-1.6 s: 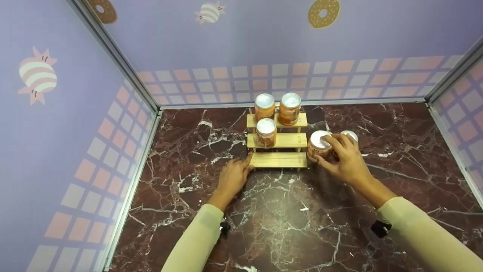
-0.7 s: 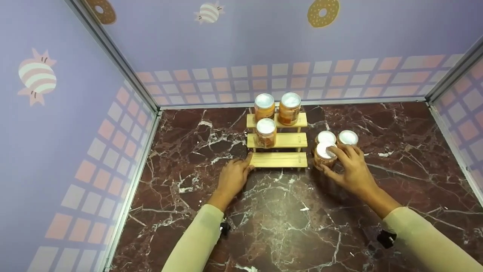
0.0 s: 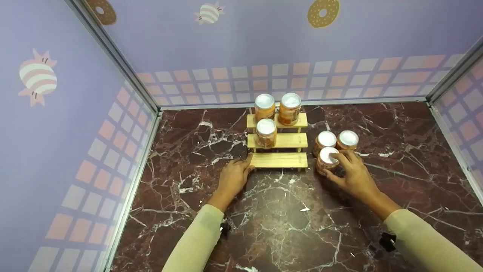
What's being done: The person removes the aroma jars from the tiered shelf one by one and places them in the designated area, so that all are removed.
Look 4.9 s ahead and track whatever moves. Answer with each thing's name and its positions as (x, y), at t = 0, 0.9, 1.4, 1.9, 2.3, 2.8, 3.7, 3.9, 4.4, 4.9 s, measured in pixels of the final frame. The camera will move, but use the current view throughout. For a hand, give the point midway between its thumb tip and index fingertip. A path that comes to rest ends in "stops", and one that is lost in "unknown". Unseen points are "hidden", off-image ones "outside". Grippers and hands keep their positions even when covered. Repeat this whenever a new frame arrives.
right hand: (325, 161) (324, 162) (325, 162) (325, 162) (325, 162) (324, 160) (327, 154) (326, 152) (318, 149) (306, 146)

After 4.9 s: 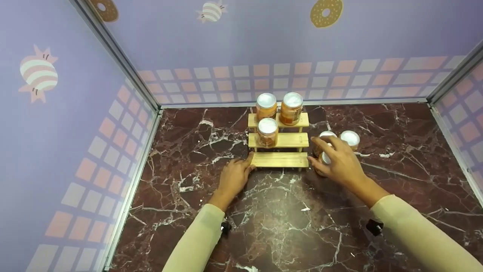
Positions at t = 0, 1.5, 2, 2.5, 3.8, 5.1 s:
right hand: (307, 145) (282, 139) (276, 137) (271, 135) (263, 131) (265, 132)

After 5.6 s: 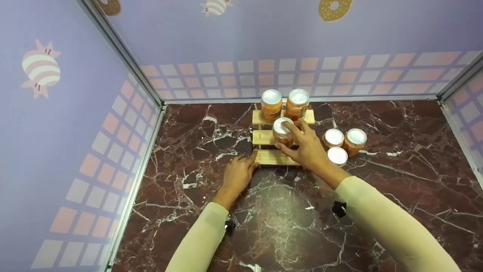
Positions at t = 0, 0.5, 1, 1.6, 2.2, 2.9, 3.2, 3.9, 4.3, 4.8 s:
orange aroma jar with silver lid: (283, 132) (289, 134) (303, 135) (323, 137) (341, 140) (360, 145) (365, 146) (365, 153) (362, 157) (358, 160)
right hand: (277, 131) (284, 133) (299, 134) (319, 136) (337, 140) (356, 145) (361, 146) (362, 152) (359, 156) (356, 158)

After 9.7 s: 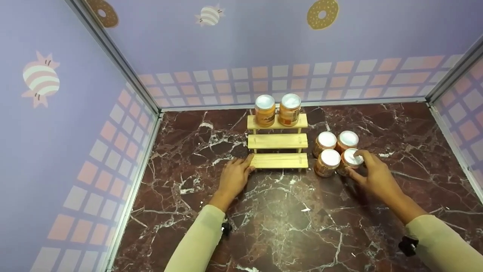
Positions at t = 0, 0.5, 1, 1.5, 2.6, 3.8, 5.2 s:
right hand: (348, 159) (348, 159) (348, 159) (348, 159) (340, 138) (305, 112) (287, 107)

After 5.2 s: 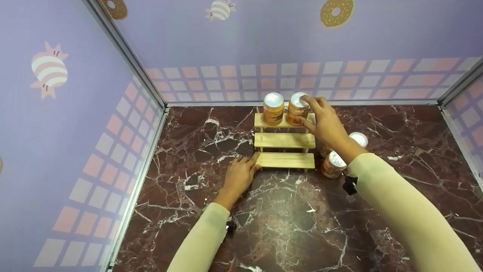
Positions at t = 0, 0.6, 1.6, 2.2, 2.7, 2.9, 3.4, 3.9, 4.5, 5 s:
orange aroma jar with silver lid: (298, 109) (298, 109) (301, 108) (305, 111) (313, 114) (316, 116) (322, 122) (328, 128) (332, 135) (335, 141)
right hand: (296, 106) (296, 106) (297, 106) (302, 110) (310, 114) (313, 116) (319, 122) (325, 128) (330, 135) (334, 141)

